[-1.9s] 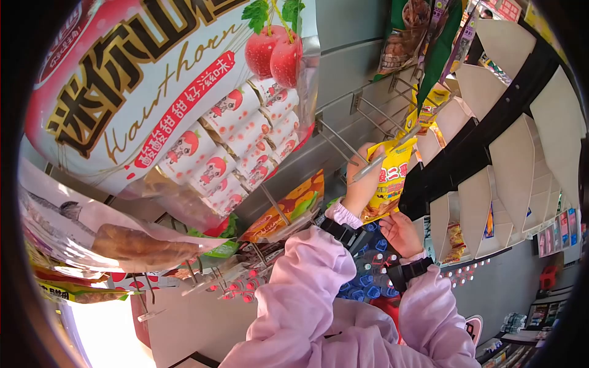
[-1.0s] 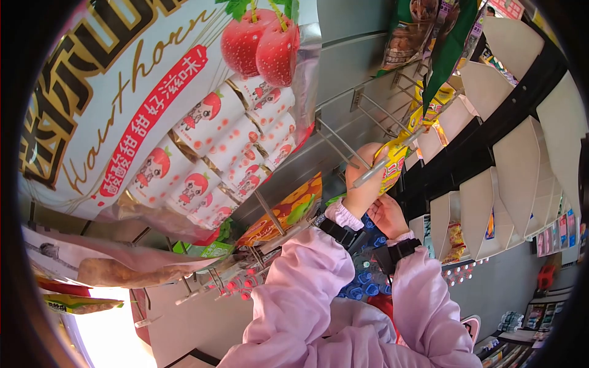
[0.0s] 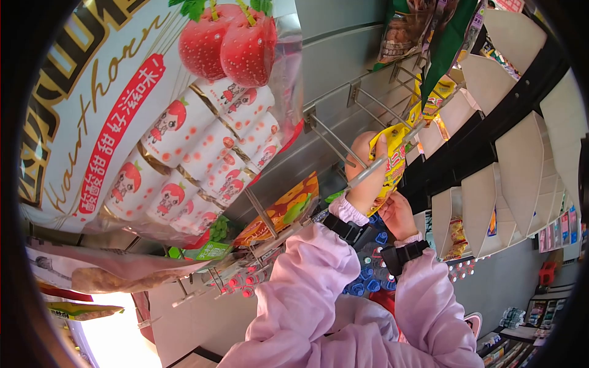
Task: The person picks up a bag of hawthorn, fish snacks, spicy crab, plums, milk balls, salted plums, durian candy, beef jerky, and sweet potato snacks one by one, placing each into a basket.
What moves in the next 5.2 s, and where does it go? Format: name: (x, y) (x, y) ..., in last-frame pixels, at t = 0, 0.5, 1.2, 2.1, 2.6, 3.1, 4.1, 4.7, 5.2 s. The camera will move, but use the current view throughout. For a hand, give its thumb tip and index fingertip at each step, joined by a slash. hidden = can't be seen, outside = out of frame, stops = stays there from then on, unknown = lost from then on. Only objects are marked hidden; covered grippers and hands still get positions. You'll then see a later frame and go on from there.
small yellow snack bag: (389, 166) (381, 154) (374, 153) stops
green raisin bag: hidden hidden hidden (458, 341) (463, 339) (486, 365) (352, 351) (242, 309) (232, 286)
left hand: (382, 138)/(377, 136) (370, 134)/(368, 133) (368, 212)/(351, 193) (440, 355)/(446, 351) (439, 351)/(441, 349) (462, 359)/(474, 340) (332, 367)/(338, 358) (230, 327)/(231, 316) (220, 306)/(217, 293)
right hand: (391, 192)/(386, 190) (386, 181)/(381, 181) (410, 285)/(405, 282) (442, 354)/(443, 352) (460, 350)/(460, 350) outside outside/(412, 364) (284, 328)/(284, 322) (269, 302)/(266, 294)

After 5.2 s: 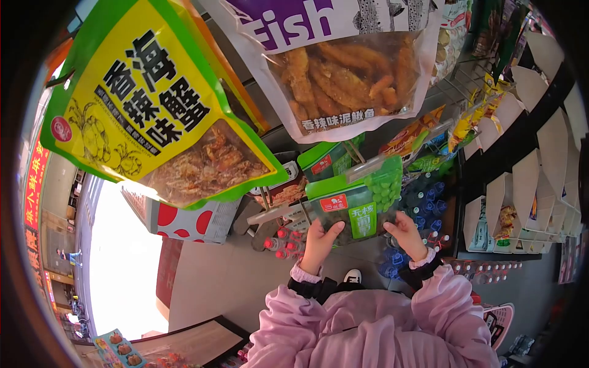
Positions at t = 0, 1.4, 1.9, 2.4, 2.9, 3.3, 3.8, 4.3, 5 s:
green raisin bag: (355, 204) (348, 184) (334, 160) stops
blue polka-dot milk ball bag: (479, 331) (479, 331) (479, 331) (479, 331) (479, 331) (480, 325) (490, 336) (527, 329) (505, 273)
left hand: (340, 223)/(338, 212) (338, 206)/(336, 198) (340, 212)/(330, 197) (440, 287)/(436, 276) (479, 336)/(482, 331) (472, 334)/(474, 331) (477, 346)/(481, 335) (506, 340)/(518, 322) (474, 311)/(477, 291)
right hand: (385, 225)/(382, 218) (382, 206)/(385, 189) (424, 272)/(419, 266) (462, 330)/(461, 325) (473, 331)/(473, 331) (471, 320)/(472, 321) (495, 340)/(493, 340) (523, 347)/(523, 343) (509, 326)/(529, 302)

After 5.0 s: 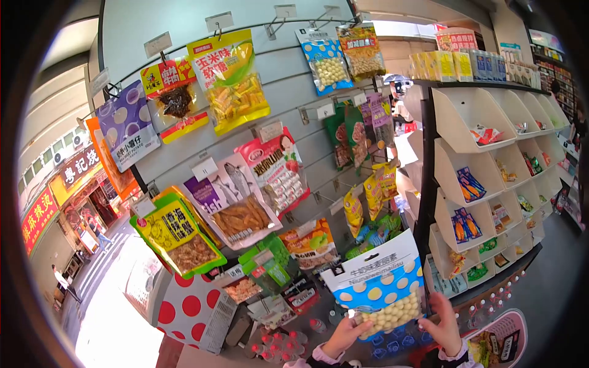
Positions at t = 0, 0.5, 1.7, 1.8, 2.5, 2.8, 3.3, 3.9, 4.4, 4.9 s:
blue polka-dot milk ball bag: (379, 287) (322, 269) (374, 253) (374, 242) (356, 107) (349, 83) (344, 60) (338, 58) (339, 54) (339, 52)
left hand: (370, 324)/(371, 311) (301, 304)/(306, 288) (380, 318)/(364, 289) (380, 308)/(365, 279) (351, 154)/(336, 135) (345, 107)/(338, 97) (339, 73)/(333, 68) (336, 72)/(329, 66) (334, 66)/(328, 60) (335, 63)/(330, 58)
right hand: (421, 323)/(435, 296) (356, 311)/(354, 307) (431, 294)/(426, 290) (428, 286)/(422, 282) (399, 156)/(402, 143) (391, 121)/(394, 109) (379, 87)/(379, 77) (371, 86)/(371, 77) (369, 81)/(369, 73) (369, 77)/(369, 70)

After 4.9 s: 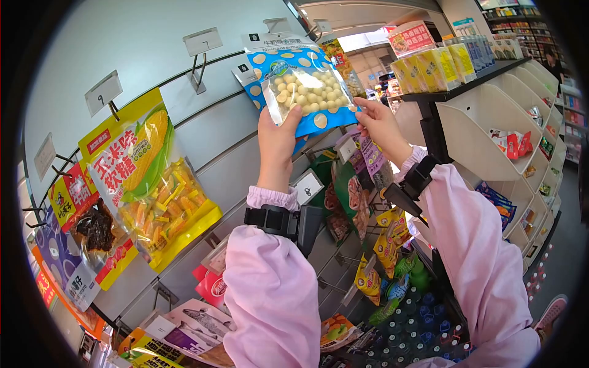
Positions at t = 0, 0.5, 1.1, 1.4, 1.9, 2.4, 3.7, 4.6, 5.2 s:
blue polka-dot milk ball bag: (300, 86) (301, 90) (299, 96) (295, 90) (302, 105) (302, 105) (302, 105) (302, 105) hidden
left hand: (298, 106)/(289, 99) (299, 102)/(292, 99) (305, 122)/(278, 109) (313, 118)/(284, 105) (432, 302)/(433, 289) (463, 350)/(466, 345) unknown
right hand: (356, 114)/(353, 102) (356, 110)/(352, 99) (359, 120)/(358, 106) (377, 128)/(372, 114) (467, 304)/(460, 302) (503, 349)/(499, 348) unknown

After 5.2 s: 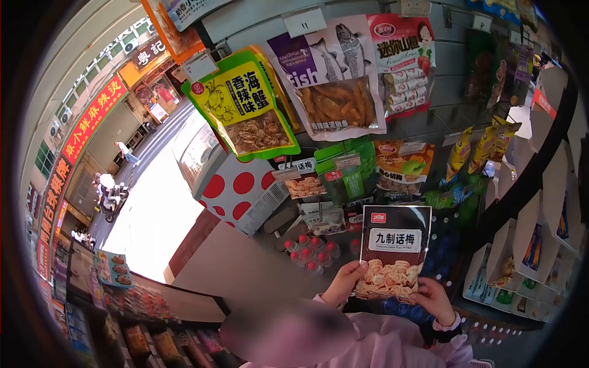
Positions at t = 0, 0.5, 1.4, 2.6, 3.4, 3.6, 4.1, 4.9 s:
dark salted plum bag: (393, 253) (378, 267) (302, 213) (301, 200) (298, 188) (301, 182) stops
left hand: (365, 264)/(374, 266) (358, 290)/(362, 282) (291, 235)/(293, 228) (287, 220)/(288, 210) (290, 205)/(291, 199) (289, 201)/(290, 199) (303, 237)/(304, 229) outside
right hand: (413, 297)/(416, 279) (400, 306)/(401, 291) (323, 243)/(328, 233) (320, 227)/(326, 216) (323, 221)/(331, 209) (330, 246)/(333, 239) (371, 303)/(373, 300) outside

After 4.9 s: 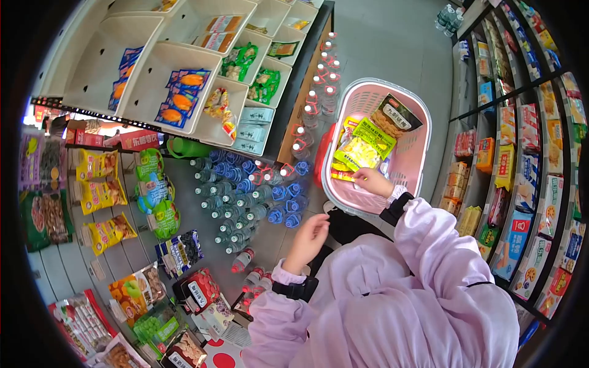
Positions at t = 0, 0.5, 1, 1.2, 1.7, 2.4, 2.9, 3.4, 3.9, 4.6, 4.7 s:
lime-green durian candy bag: (365, 147) (365, 147) (372, 145) (382, 141) (236, 193) (167, 358) (152, 363) (139, 330) (121, 326) hidden hidden
left hand: (325, 227)/(326, 217) (347, 210)/(347, 199) (331, 213)/(329, 205) (328, 216)/(328, 206) (259, 256)/(252, 229) outside/(205, 365) outside (203, 362)/(197, 355) (176, 355)/(169, 348) unknown
right hand: (355, 182)/(355, 178) (367, 169)/(369, 172) (384, 156)/(383, 153) (398, 160)/(397, 160) (317, 224)/(307, 212) outside/(197, 363) (209, 367)/(192, 360) (207, 329)/(190, 321) (170, 320)/(160, 310) unknown

